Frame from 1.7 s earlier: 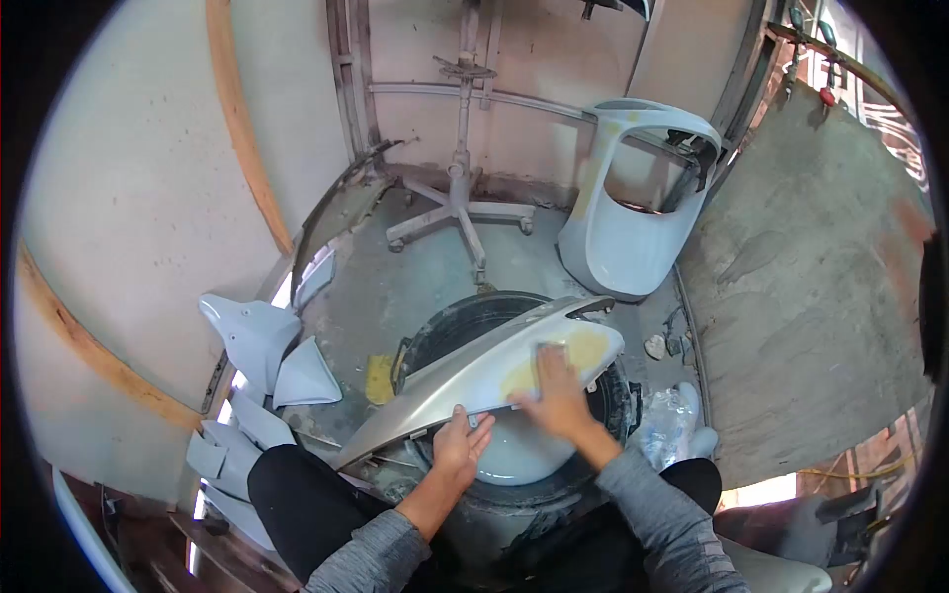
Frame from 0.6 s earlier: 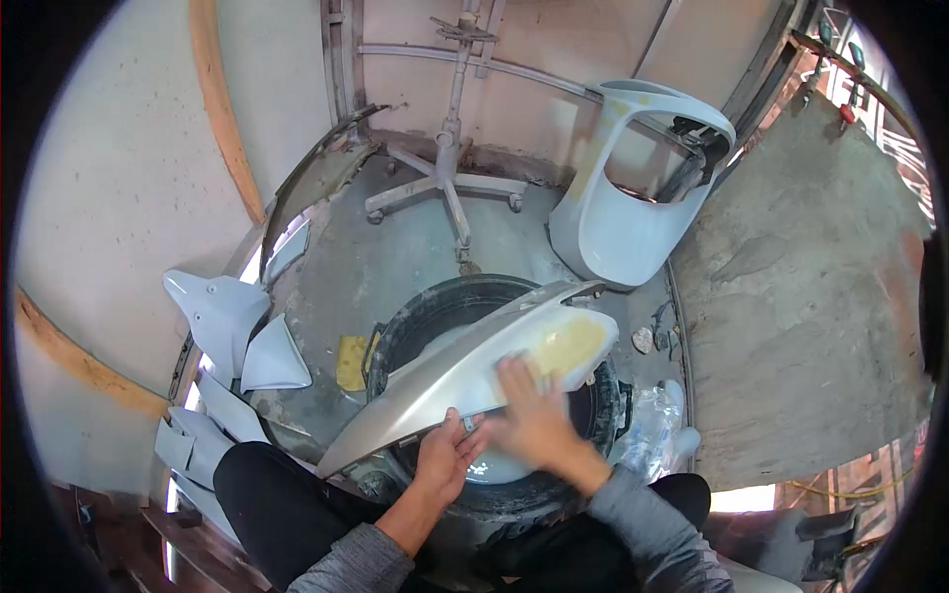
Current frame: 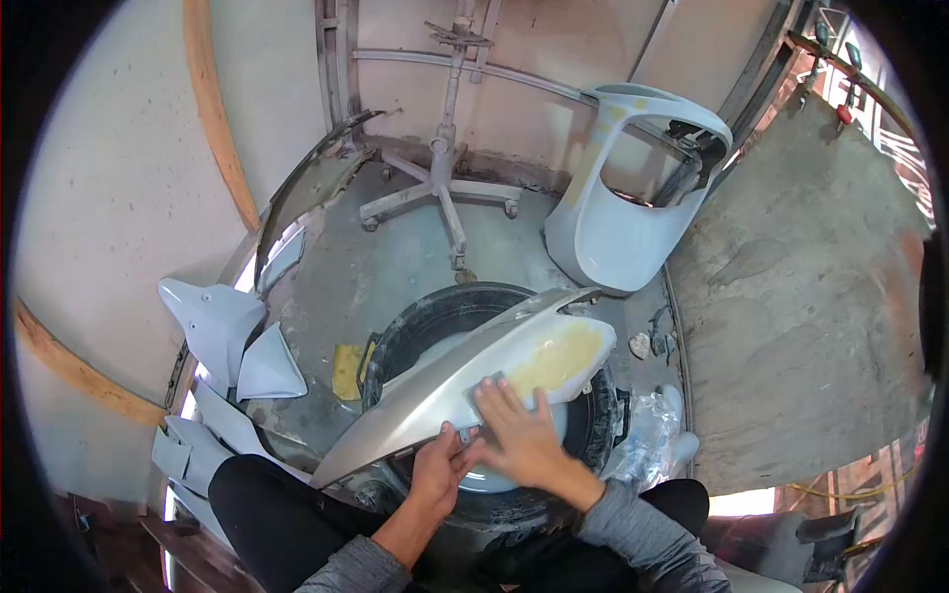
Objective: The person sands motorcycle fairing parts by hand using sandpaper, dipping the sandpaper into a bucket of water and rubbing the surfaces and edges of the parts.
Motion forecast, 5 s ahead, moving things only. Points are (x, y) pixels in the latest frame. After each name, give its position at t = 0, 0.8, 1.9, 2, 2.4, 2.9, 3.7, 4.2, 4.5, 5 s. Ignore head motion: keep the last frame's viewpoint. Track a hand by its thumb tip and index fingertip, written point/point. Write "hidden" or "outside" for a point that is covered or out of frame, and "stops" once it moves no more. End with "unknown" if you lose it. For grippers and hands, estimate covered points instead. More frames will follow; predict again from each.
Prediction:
small gray sandpaper piece: (492, 393) (508, 372) (565, 345) (502, 383) (553, 341) (532, 353) (542, 344) (506, 368) (523, 351) (513, 360)
right hand: (472, 451)/(487, 390) (489, 418)/(506, 359) (532, 371)/(561, 334) (492, 434)/(506, 373) (520, 390)/(542, 338) (508, 396)/(524, 341) (506, 383)/(535, 335) (493, 409)/(508, 353) (499, 397)/(516, 343) (491, 410)/(508, 353)

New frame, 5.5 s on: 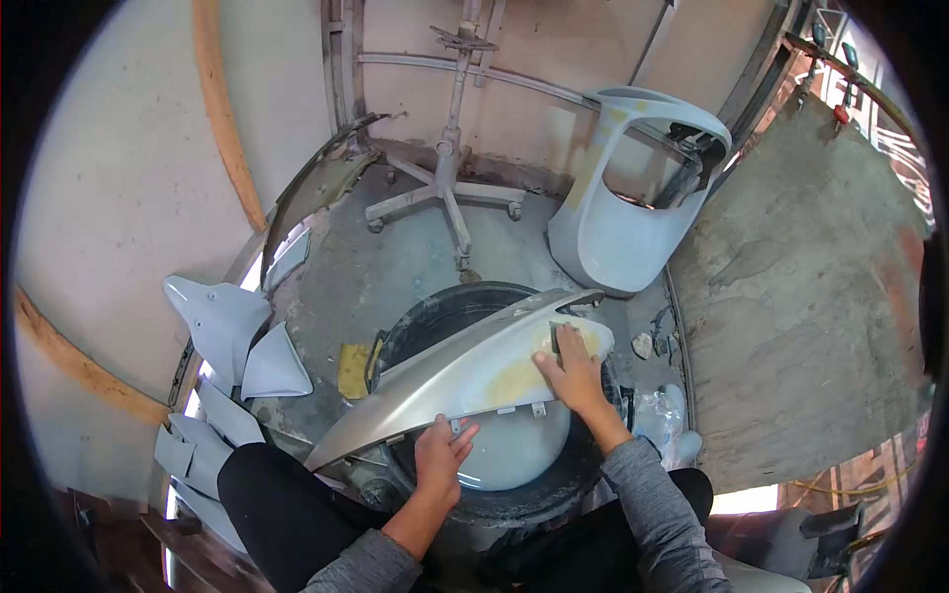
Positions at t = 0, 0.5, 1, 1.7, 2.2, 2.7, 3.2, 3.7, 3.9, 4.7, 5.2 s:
small gray sandpaper piece: (564, 337) (510, 402) (521, 434) (509, 453) (536, 403) (530, 357) (505, 371) (489, 393) (500, 383) (485, 401) (483, 402)
left hand: (436, 416)/(454, 414) (439, 417)/(454, 412) (475, 443)/(472, 429) (492, 455)/(482, 444) (522, 438)/(520, 428) (468, 427)/(449, 344) stops
right hand: (527, 366)/(553, 328) (518, 432)/(505, 400) (521, 443)/(521, 430) (514, 447)/(509, 435) (556, 399)/(536, 379) (522, 383)/(517, 357) (507, 395)/(503, 370) (496, 415)/(487, 391) (507, 402)/(502, 379) (487, 429)/(483, 406) (482, 432)/(478, 403)

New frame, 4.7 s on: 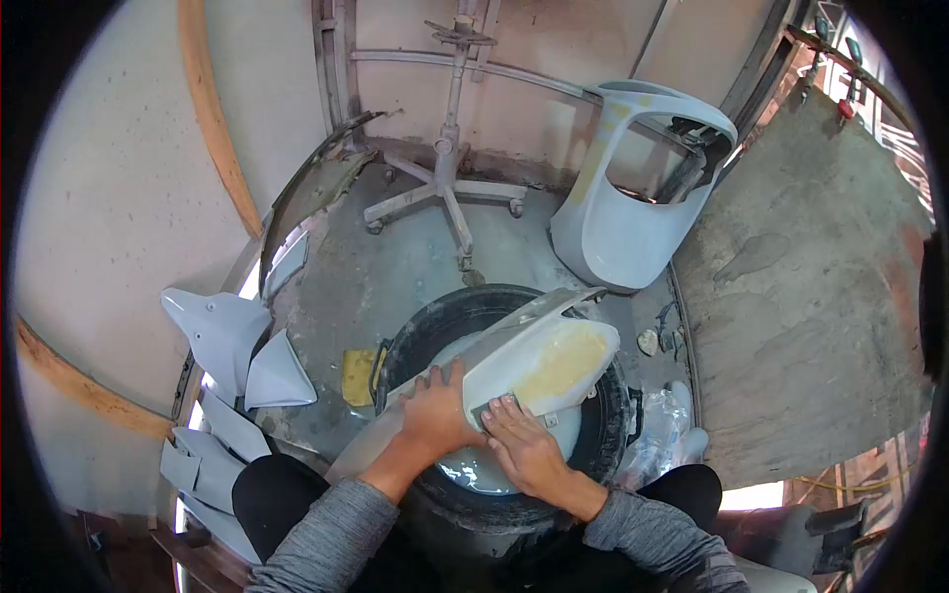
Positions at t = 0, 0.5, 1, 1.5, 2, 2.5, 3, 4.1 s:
small gray sandpaper piece: (494, 412) (492, 413) (502, 398) (511, 386) (553, 349) (565, 342) (549, 348) (564, 340)
right hand: (497, 441)/(492, 417) (492, 444)/(487, 414) (505, 422)/(497, 400) (528, 394)/(527, 363) (545, 363)/(546, 345) (564, 350)/(565, 337) (545, 360)/(543, 346) (551, 359)/(545, 349)

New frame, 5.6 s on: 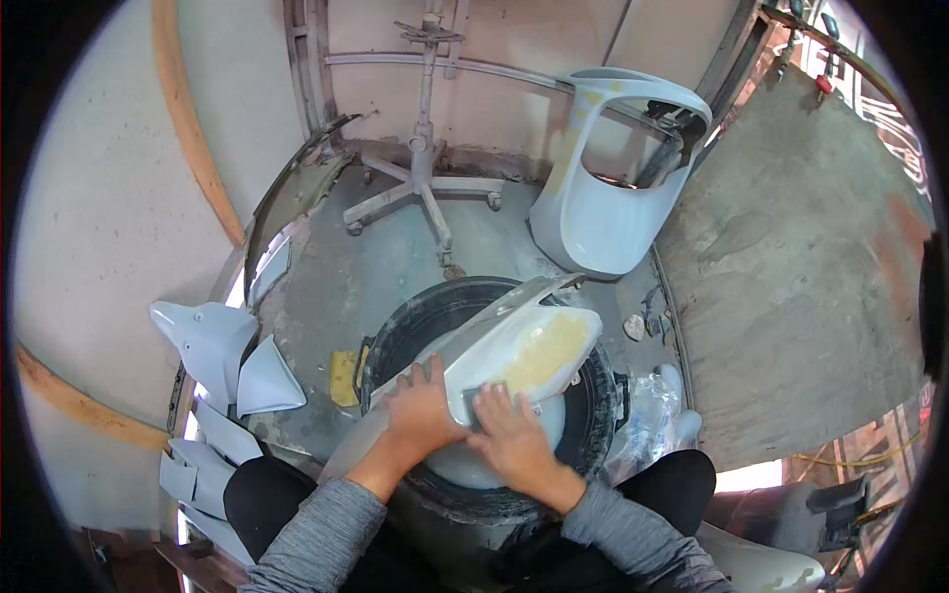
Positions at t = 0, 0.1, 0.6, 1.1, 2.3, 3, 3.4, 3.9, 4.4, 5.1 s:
small gray sandpaper piece: (482, 403) (541, 352) (540, 350) (535, 349) (473, 398) (511, 380) (505, 403) (525, 394) (506, 402) (496, 408)
right hand: (470, 441)/(483, 402) (513, 379)/(536, 353) (502, 386)/(543, 344) (496, 382)/(537, 340) (467, 453)/(478, 387) (481, 442)/(517, 374) (514, 427)/(504, 394) (527, 413)/(519, 390) (511, 424)/(502, 398) (497, 434)/(483, 408)

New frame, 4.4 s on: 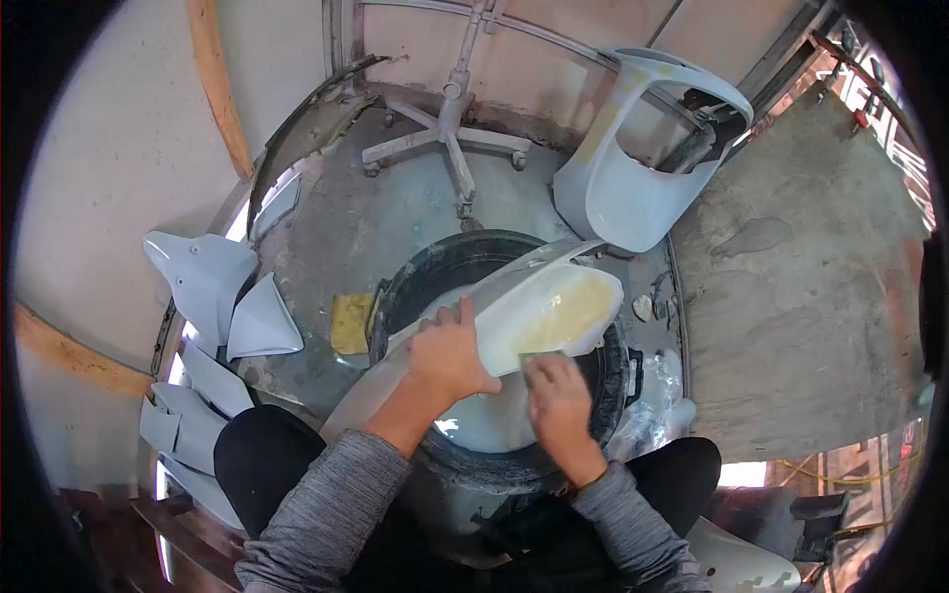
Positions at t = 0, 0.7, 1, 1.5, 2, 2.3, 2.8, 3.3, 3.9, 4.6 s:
small gray sandpaper piece: (535, 363) (526, 368) (540, 362) (536, 363) (542, 360) (564, 352) (561, 352) (561, 348) (536, 363) (548, 352)
right hand: (537, 387)/(533, 358) (523, 396)/(514, 367) (539, 390)/(535, 359) (534, 389)/(525, 360) (535, 391)/(533, 359) (550, 380)/(555, 348) (549, 379)/(546, 349) (548, 375)/(551, 344) (529, 393)/(527, 361) (536, 383)/(536, 351)

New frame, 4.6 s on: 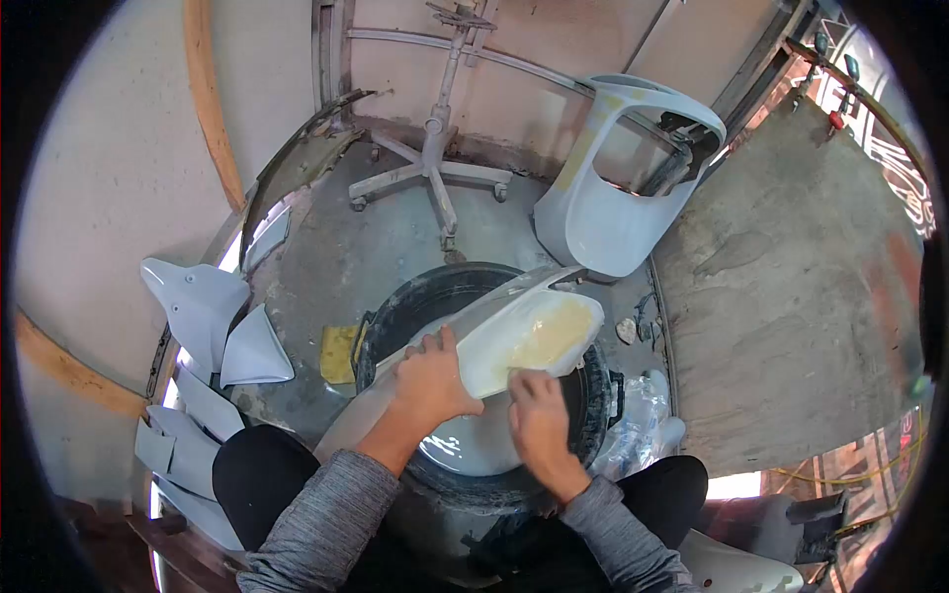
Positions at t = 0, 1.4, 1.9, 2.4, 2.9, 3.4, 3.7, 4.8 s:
long silver fairing panel with yellow filler patch: (466, 348) (467, 343) (468, 343) (471, 343) (471, 339) (479, 342) (476, 338) (484, 338)
small gray sandpaper piece: (523, 377) (500, 363) (525, 373) (519, 364) (553, 326) (573, 307) (562, 315) (552, 324)
right hand: (514, 406)/(512, 376) (484, 433)/(495, 362) (473, 421)/(519, 366) (469, 406)/(513, 352) (510, 356)/(549, 317) (532, 323)/(568, 299) (525, 330)/(561, 308) (511, 348)/(545, 317)

